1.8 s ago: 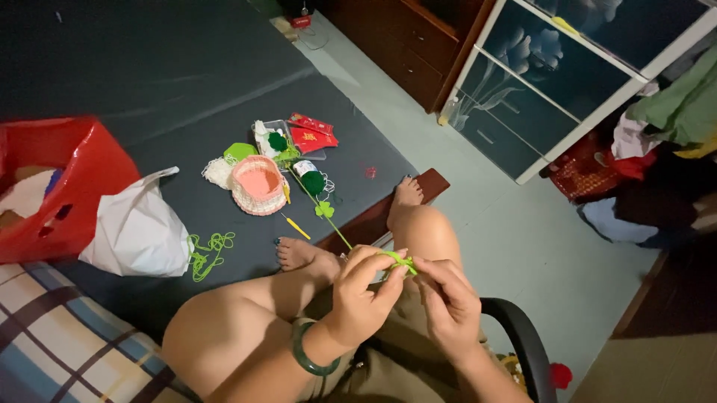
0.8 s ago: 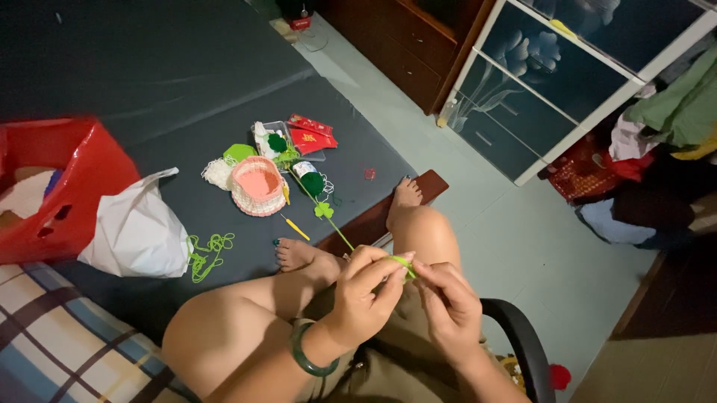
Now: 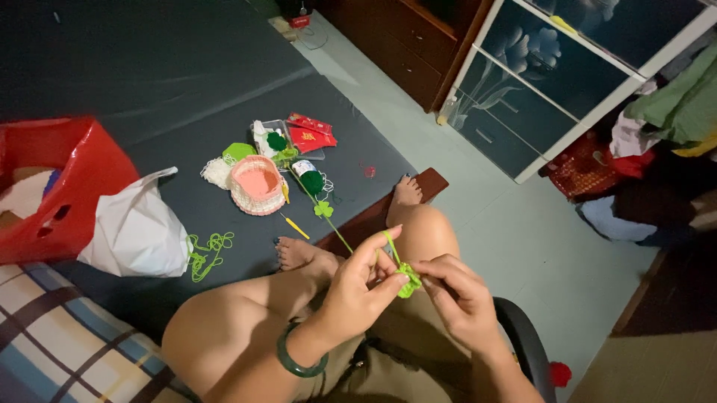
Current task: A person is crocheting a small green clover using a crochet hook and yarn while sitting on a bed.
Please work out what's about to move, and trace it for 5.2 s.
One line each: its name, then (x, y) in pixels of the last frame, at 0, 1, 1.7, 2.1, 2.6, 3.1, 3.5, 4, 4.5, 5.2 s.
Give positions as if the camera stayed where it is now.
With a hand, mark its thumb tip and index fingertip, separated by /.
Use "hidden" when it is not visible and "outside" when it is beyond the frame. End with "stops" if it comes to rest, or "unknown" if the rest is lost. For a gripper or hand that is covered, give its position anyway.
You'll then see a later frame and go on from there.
light green crochet clover with working yarn: (408, 280) (408, 268) (405, 284) (405, 288) (403, 292) (398, 299) (393, 302) (393, 303) (396, 303) (400, 303)
thin golden crochet hook: (420, 273) hidden (422, 272) (423, 275) (424, 278) (422, 285) (419, 287) (419, 289) (421, 292) (427, 294)
left hand: (404, 276)/(399, 228) (390, 271)/(420, 254) (403, 275)/(402, 231) (403, 279)/(406, 236) (401, 283)/(406, 240) (397, 288)/(410, 252) (392, 290)/(411, 257) (388, 294)/(412, 258) (391, 295)/(414, 261) (397, 291)/(417, 262)
right hand: (426, 280)/(412, 268) (415, 274)/(414, 277) (426, 276)/(423, 273) (432, 280)/(426, 275) (437, 279)/(428, 276) (444, 290)/(428, 284) (443, 295)/(425, 285) (441, 294)/(425, 287) (445, 296)/(424, 290) (433, 295)/(426, 297)

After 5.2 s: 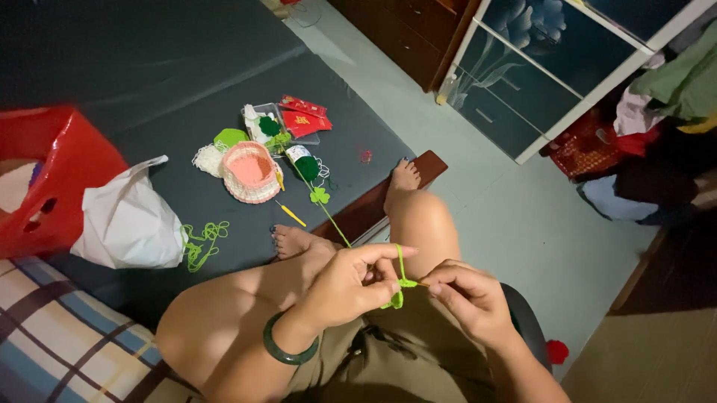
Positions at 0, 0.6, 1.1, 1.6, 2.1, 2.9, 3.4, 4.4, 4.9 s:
light green crochet clover with working yarn: (397, 296) (405, 283) (403, 277) (405, 254) (400, 278) (392, 287) (399, 287) (406, 283) (408, 251)
thin golden crochet hook: (425, 285) (425, 267) (418, 267) (414, 259) (418, 261) (419, 274) (427, 279) (423, 270) (420, 264)
left hand: (393, 283)/(414, 253) (404, 276)/(403, 277) (401, 278)/(413, 245) (400, 257)/(401, 220) (398, 264)/(396, 273) (393, 275)/(411, 240) (397, 275)/(413, 248) (403, 289)/(420, 251) (401, 255)/(404, 223)
right hand: (431, 286)/(424, 288) (433, 275)/(421, 259) (426, 274)/(409, 263) (415, 266)/(410, 249) (437, 267)/(422, 262) (447, 277)/(429, 272) (437, 281)/(427, 279) (431, 277)/(413, 262) (418, 259)/(410, 256)

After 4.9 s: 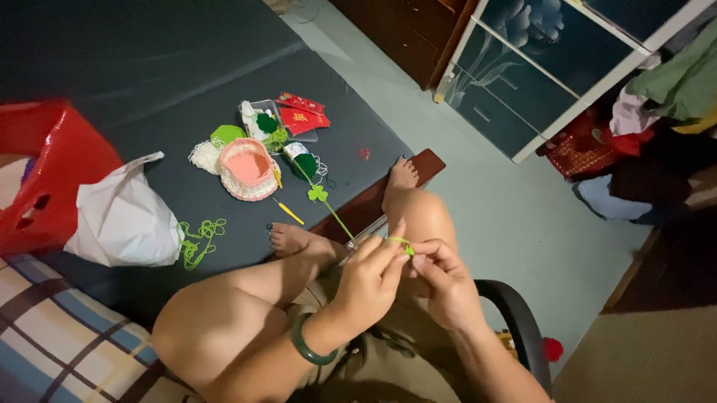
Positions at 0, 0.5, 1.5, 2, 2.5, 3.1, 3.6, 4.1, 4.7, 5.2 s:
light green crochet clover with working yarn: (408, 250) (397, 274) (391, 284) (399, 281) (402, 280) (404, 267) (395, 258) (394, 273) (388, 283) (378, 288)
thin golden crochet hook: (420, 263) (416, 257) (418, 273) (421, 267) (424, 260) (422, 258) (405, 256) (416, 253) (415, 260) (414, 269)
left hand: (401, 253)/(405, 222) (399, 261)/(398, 270) (391, 272)/(410, 257) (401, 268)/(413, 240) (406, 268)/(407, 272) (387, 265)/(394, 246) (397, 260)/(410, 241) (400, 259)/(400, 217) (400, 267)/(402, 223) (395, 269)/(413, 246)
right hand: (417, 258)/(410, 254) (431, 263)/(424, 261) (435, 277)/(428, 278) (430, 274)/(420, 269) (433, 269)/(422, 252) (429, 264)/(416, 252) (408, 256)/(398, 249) (422, 258)/(421, 246) (440, 266)/(427, 260) (446, 277)/(428, 272)

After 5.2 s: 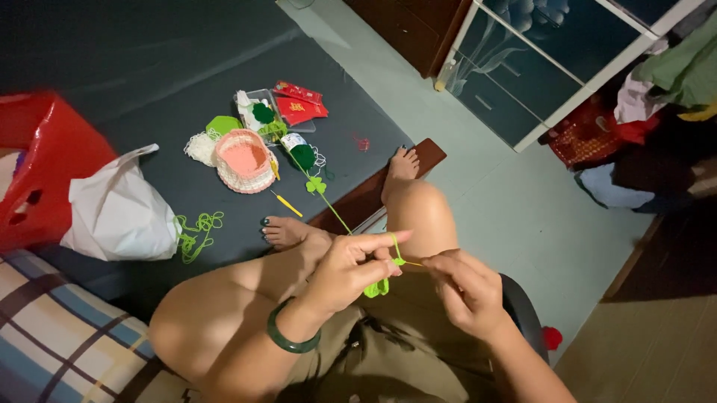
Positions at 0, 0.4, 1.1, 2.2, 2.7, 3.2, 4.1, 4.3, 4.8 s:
light green crochet clover with working yarn: (379, 283) (395, 277) (401, 277) (395, 271) (401, 263) (387, 274) (371, 287) (383, 285) (393, 279)
thin golden crochet hook: (414, 263) (423, 262) (427, 257) (418, 251) (415, 246) (412, 249) (413, 269) (419, 266) (419, 254)
left hand: (395, 263)/(414, 240) (402, 265)/(413, 229) (411, 265)/(418, 244) (405, 261)/(409, 234) (406, 254)/(404, 220) (397, 264)/(397, 224) (390, 270)/(410, 250) (399, 269)/(396, 280) (400, 269)/(403, 267)
right hand: (447, 271)/(429, 267) (442, 269)/(430, 263) (439, 263)/(434, 255) (420, 256)/(406, 244) (417, 248)/(414, 234) (429, 255)/(418, 248) (443, 270)/(428, 269) (431, 269)/(428, 272) (422, 260)/(410, 247)

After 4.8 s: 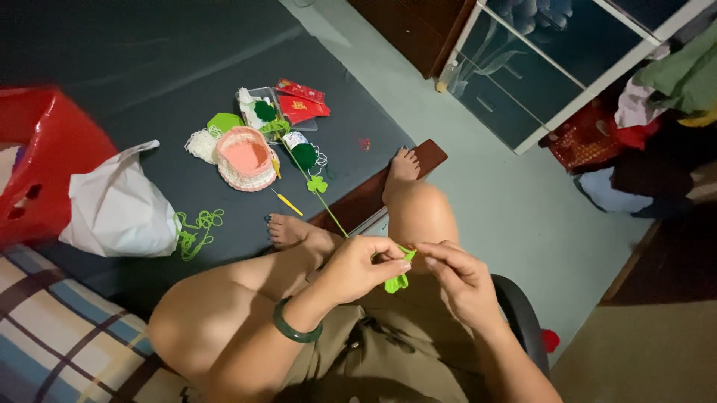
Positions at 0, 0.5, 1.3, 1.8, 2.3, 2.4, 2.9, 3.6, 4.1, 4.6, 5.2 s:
light green crochet clover with working yarn: (397, 279) (397, 278) (383, 237) (349, 207) (336, 200) (337, 199) (340, 199) (349, 205) (352, 206) (354, 208) (358, 209)
thin golden crochet hook: (422, 254) (424, 246) (406, 228) (374, 187) (362, 182) (363, 182) (363, 182) (359, 184) stops
left hand: (403, 268)/(406, 267) (407, 271)/(412, 263) (387, 250)/(392, 225) (360, 220)/(358, 202) (341, 213)/(338, 172) (340, 211)/(338, 172) (346, 213)/(342, 175) (348, 207)/(349, 192) (349, 207)/(350, 197) stops
right hand: (425, 261)/(414, 247) (429, 253)/(421, 241) (415, 235)/(407, 222) (386, 196)/(376, 185) (371, 188)/(362, 176) (372, 189)/(362, 177) (370, 188)/(360, 177) (368, 191)/(359, 179) stops

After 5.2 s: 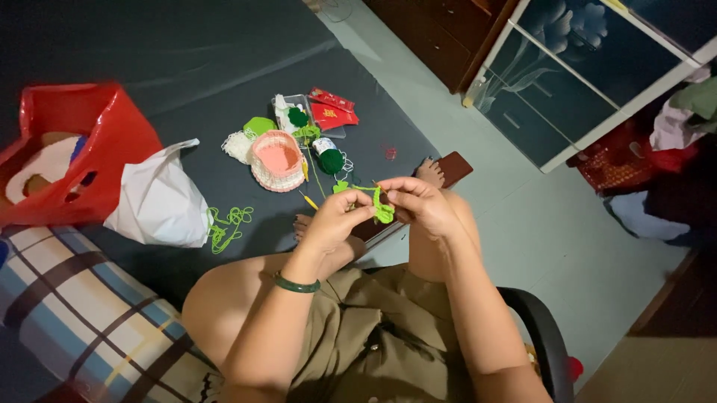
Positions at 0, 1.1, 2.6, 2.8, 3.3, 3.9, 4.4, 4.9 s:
light green crochet clover with working yarn: (382, 209) (372, 216) (368, 220) (363, 222) (347, 225) (367, 219) stops
thin golden crochet hook: (382, 189) (378, 198) (379, 195) (378, 198) (376, 206) (384, 201) stops
left hand: (376, 210)/(377, 202) (372, 208)/(371, 181) (369, 203)/(359, 172) (366, 205)/(359, 172) (358, 209)/(363, 178) (378, 213)/(376, 185) (377, 215)/(374, 195) (374, 215)/(373, 200)
right hand: (388, 193)/(381, 183) (382, 201)/(374, 192) (385, 199)/(382, 195) (385, 201)/(381, 197) (387, 206)/(382, 206) (390, 205)/(377, 195) (391, 203)/(382, 192) (393, 202)/(385, 194)

